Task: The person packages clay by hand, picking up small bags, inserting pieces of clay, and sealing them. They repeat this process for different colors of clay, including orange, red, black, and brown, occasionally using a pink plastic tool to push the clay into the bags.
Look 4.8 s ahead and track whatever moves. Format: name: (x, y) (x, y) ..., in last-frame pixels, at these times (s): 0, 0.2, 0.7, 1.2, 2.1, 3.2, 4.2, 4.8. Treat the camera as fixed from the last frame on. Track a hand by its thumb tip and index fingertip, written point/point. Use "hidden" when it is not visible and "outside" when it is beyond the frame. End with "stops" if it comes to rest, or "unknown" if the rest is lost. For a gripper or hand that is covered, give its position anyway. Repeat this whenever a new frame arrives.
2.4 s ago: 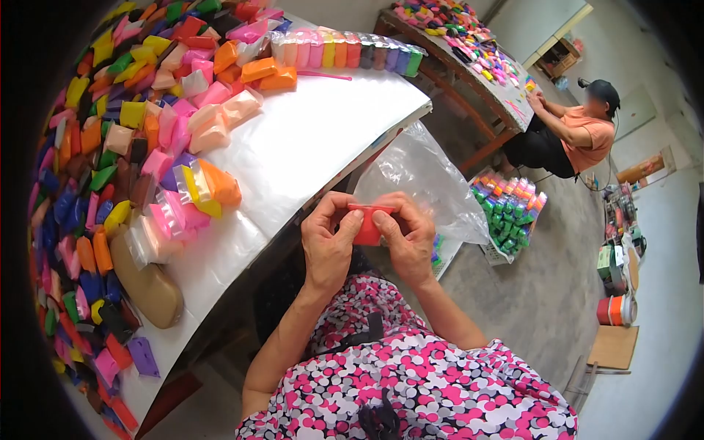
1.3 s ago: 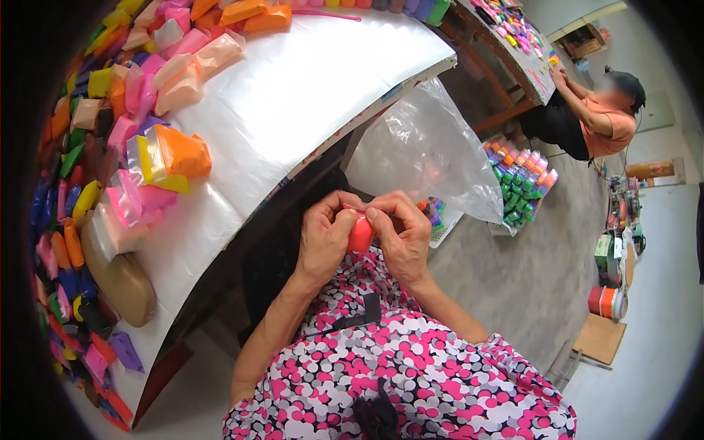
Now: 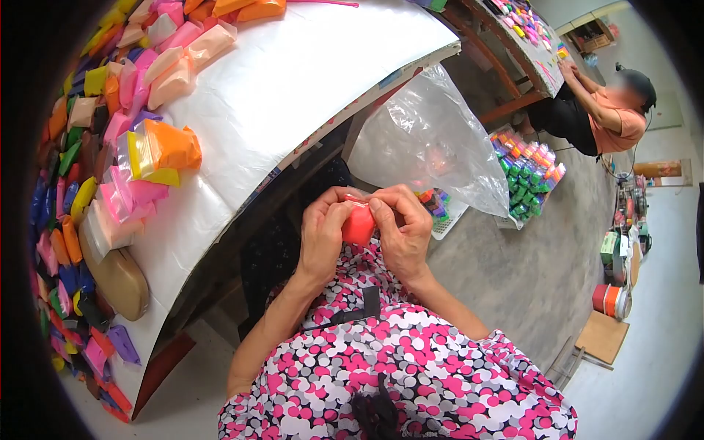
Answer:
small bag of red clay: (357, 222) (361, 219) (354, 217) (377, 102) (320, 48) (308, 50) (301, 53) (295, 56)
pink plastic clay tool: (324, 2) (324, 2) (324, 2) (324, 2) (324, 2) (324, 2) (324, 2) outside
left hand: (348, 205)/(364, 201) (355, 207)/(364, 202) (359, 210)/(361, 203) (367, 114)/(362, 66) (313, 63)/(317, 77) (309, 69)/(315, 78) (300, 72)/(310, 78) (301, 58)/(309, 74)
right hand: (375, 200)/(374, 201) (377, 199)/(375, 201) (377, 213)/(380, 213) (405, 125)/(419, 132) (334, 86)/(338, 67) (329, 73)/(339, 62) (326, 63)/(337, 63) (320, 8)/(316, 2)

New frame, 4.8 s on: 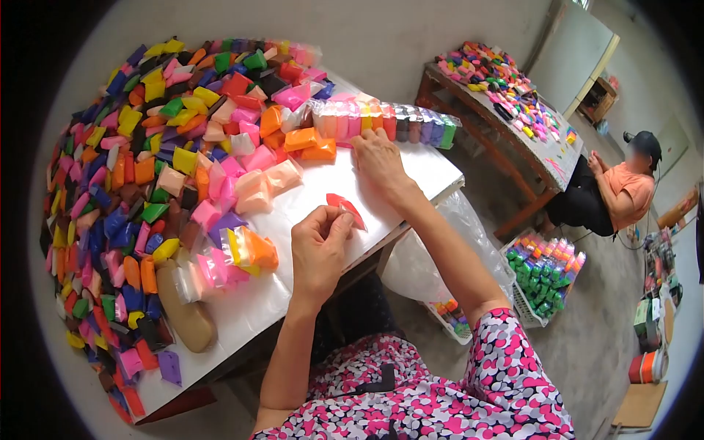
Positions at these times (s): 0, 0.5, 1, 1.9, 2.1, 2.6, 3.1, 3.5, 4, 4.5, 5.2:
small bag of red clay: (345, 211) (342, 211) (339, 208) (346, 217) (346, 220) (348, 220) (349, 218) (345, 216) (335, 213) (337, 217) (369, 263)
pink plastic clay tool: (350, 146) (353, 178) (361, 218) (375, 223) (368, 245) (363, 240) (364, 241) (357, 234) (346, 221) (364, 227) (400, 250)
left hand: (349, 214)/(353, 223) (341, 209)/(347, 219) (341, 220)/(347, 228) (340, 227)/(346, 228) (340, 227)/(345, 227) (341, 231)/(349, 234) (343, 229)/(351, 235) (338, 226)/(346, 231) (326, 222)/(338, 222) (331, 226)/(340, 225) (354, 262)/(350, 235)
right hand: (360, 155)/(357, 149) (363, 181)/(367, 174) (357, 222)/(364, 220) (357, 230)/(366, 232) (368, 252)/(376, 254) (373, 254)/(377, 246) (374, 258)/(377, 246) (363, 243)/(368, 242) (351, 233)/(359, 229) (351, 229)/(355, 225) (391, 252)/(394, 266)

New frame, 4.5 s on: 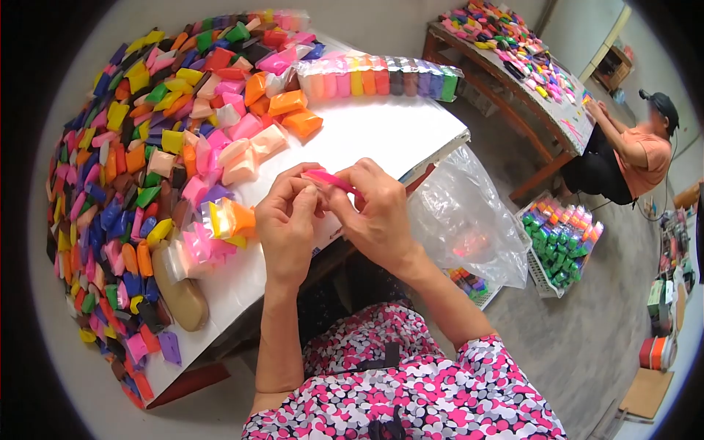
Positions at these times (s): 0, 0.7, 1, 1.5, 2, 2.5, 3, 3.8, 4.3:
small bag of red clay: (317, 178) (356, 228) (352, 230) (351, 225) (347, 222) (331, 211) (336, 195) (345, 189) (350, 186)
pink plastic clay tool: (347, 187) (391, 211) (392, 212) (401, 225) (398, 232) (386, 216) (390, 207) (383, 219) (378, 210)
left hand: (311, 188)/(322, 187) (338, 227)/(333, 197) (345, 244)/(338, 205) (362, 247)/(372, 238) (340, 229)/(361, 223) (351, 244)/(340, 226) (353, 230)/(350, 212) (348, 223)/(348, 215) (346, 211)/(347, 206)
right hand: (332, 190)/(339, 185) (382, 214)/(386, 230) (381, 217)/(380, 230) (383, 227)/(378, 232) (373, 236)/(372, 234) (357, 222)/(354, 227) (358, 211)/(360, 219) (357, 218)/(357, 226) (372, 221)/(376, 228)

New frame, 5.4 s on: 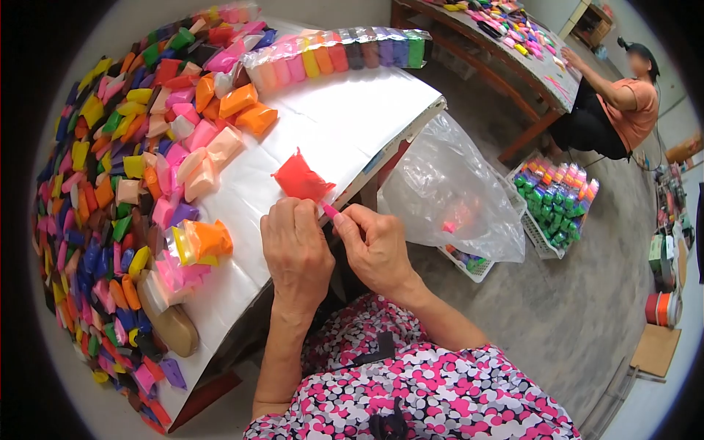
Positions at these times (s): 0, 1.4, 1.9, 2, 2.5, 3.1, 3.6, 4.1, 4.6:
small bag of red clay: (304, 181) (302, 181) (300, 182) (297, 182) (295, 184) (288, 185) (285, 186) (297, 182) (298, 174)
pink plastic clay tool: (332, 213) (328, 215) (326, 215) (333, 205) (324, 213) (323, 207) (319, 206) (340, 195) (361, 113)
left hand: (315, 211)/(313, 207) (310, 212)/(307, 207) (308, 212)/(306, 208) (308, 213)/(306, 209) (308, 215)/(304, 210) (303, 215)/(300, 211) (302, 215)/(300, 210) (304, 217)/(301, 213) (316, 215)/(308, 193)
right hand: (340, 211)/(346, 227) (336, 214)/(344, 231) (333, 214)/(339, 228) (339, 209)/(341, 224) (331, 212)/(340, 229) (331, 206)/(338, 224) (327, 204)/(338, 224) (344, 195)/(360, 214) (364, 125)/(377, 134)

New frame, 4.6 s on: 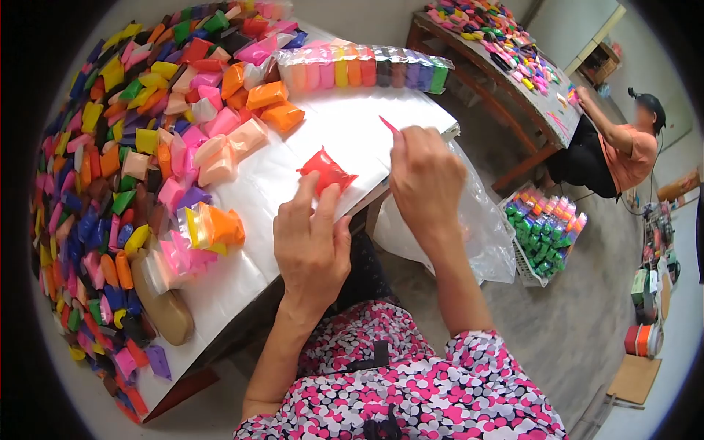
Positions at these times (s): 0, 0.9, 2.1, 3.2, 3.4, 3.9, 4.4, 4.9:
small bag of red clay: (328, 175) (343, 198) (354, 284) (348, 274) (347, 279) (360, 258) (343, 260) (312, 250)
pink plastic clay tool: (392, 129) (371, 125) stops
left hand: (338, 216)/(336, 194) (329, 207)/(343, 154) (343, 290)/(361, 276) (335, 287)/(346, 265) (338, 295)/(347, 269) (335, 291)/(328, 254) (324, 282)/(318, 275) (311, 270)/(306, 273)
right hand: (394, 140)/(403, 150) (369, 199)/(368, 190) (373, 264)/(376, 269) (343, 290)/(358, 275) (348, 294)/(353, 273) (348, 268)/(352, 232) (343, 258)/(335, 229) (340, 266)/(349, 253)

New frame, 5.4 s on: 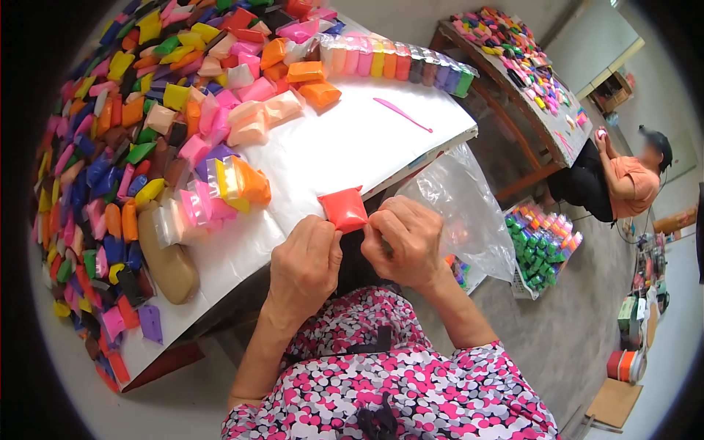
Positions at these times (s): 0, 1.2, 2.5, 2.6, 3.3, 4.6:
small bag of red clay: (344, 209) (283, 175) (261, 154) stops
left hand: (338, 234)/(331, 236) (231, 224)/(209, 168) (246, 192)/(230, 148) (246, 190)/(230, 145) (204, 211)/(187, 180) (246, 251)/(242, 225)
right hand: (370, 229)/(382, 232) (280, 196)/(275, 157) (273, 175)/(254, 137) (272, 176)/(256, 134) (284, 183)/(277, 136) (273, 178)/(272, 133)

